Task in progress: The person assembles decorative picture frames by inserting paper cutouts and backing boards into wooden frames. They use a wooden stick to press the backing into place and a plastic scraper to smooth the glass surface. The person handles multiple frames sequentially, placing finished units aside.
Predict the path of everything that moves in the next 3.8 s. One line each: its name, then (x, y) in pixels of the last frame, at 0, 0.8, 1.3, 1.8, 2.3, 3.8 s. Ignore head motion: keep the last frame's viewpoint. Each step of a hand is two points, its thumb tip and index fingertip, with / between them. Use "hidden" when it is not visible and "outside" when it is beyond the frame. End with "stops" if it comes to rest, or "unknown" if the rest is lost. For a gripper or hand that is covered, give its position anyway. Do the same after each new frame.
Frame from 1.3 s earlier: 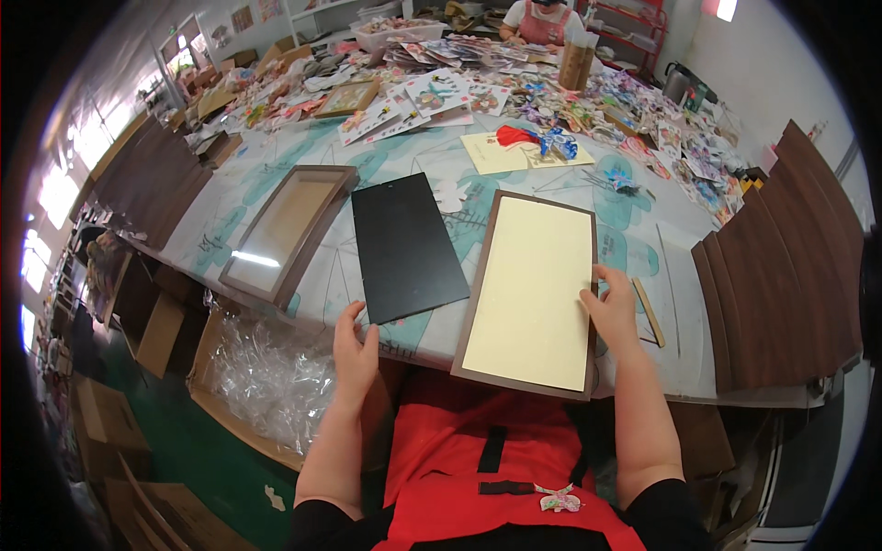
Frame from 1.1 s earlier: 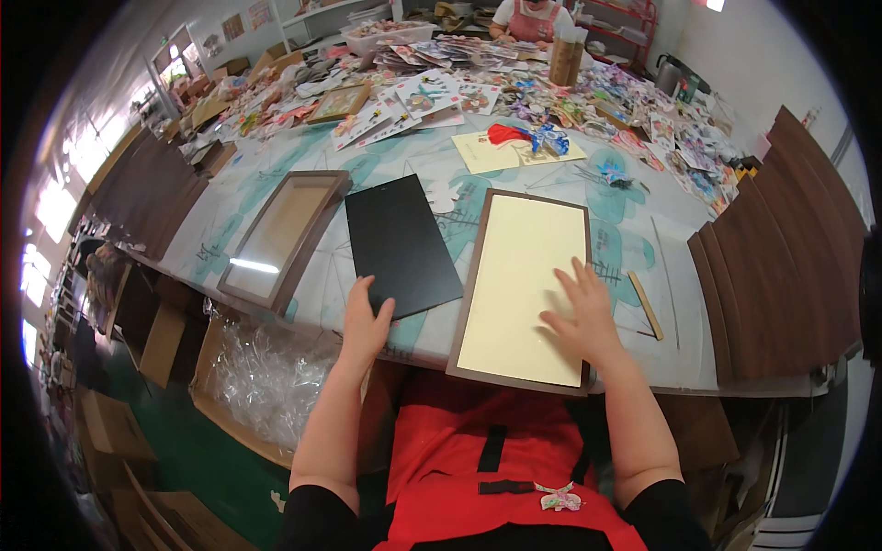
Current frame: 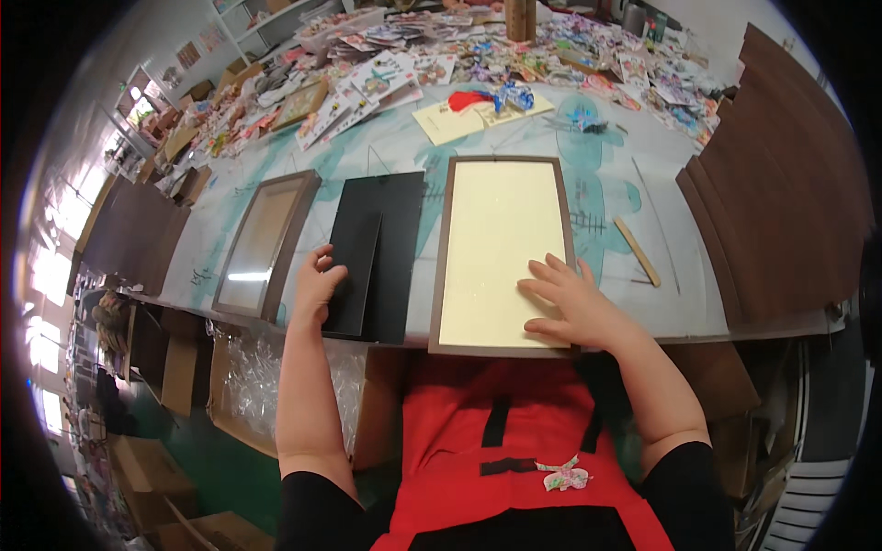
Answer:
black backing board: (375, 256) (427, 238) (510, 252) stops
flat wooden stick: (637, 252) (637, 252) (637, 252) (637, 252) (637, 252) (501, 170)
left hand: (344, 270)/(330, 246) (363, 311)/(358, 270) (433, 299)/(430, 275) (489, 353)/(475, 296) (517, 316)/(504, 276) (537, 309)/(534, 269)
right hand: (532, 327)/(527, 286) (497, 319)/(504, 272) (561, 278)/(570, 245) (559, 282)/(568, 256) (595, 263)/(600, 252) (517, 188)/(506, 173)

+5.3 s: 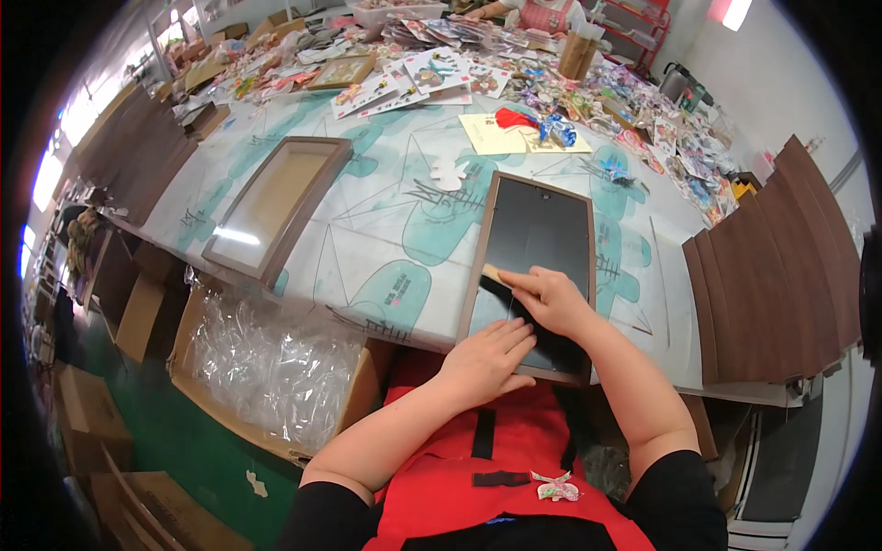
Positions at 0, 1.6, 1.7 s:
brown wooden picture frame: (532, 273) (549, 284) (549, 284)
black backing board: (533, 270) (548, 284) (548, 284)
flat wooden stick: (498, 275) (597, 238) (597, 238)
left hand: (531, 377)/(533, 336) (517, 348)/(510, 304) (516, 348)/(510, 304)
right hand: (518, 291)/(505, 274) (599, 245)/(592, 234) (598, 245)/(591, 233)

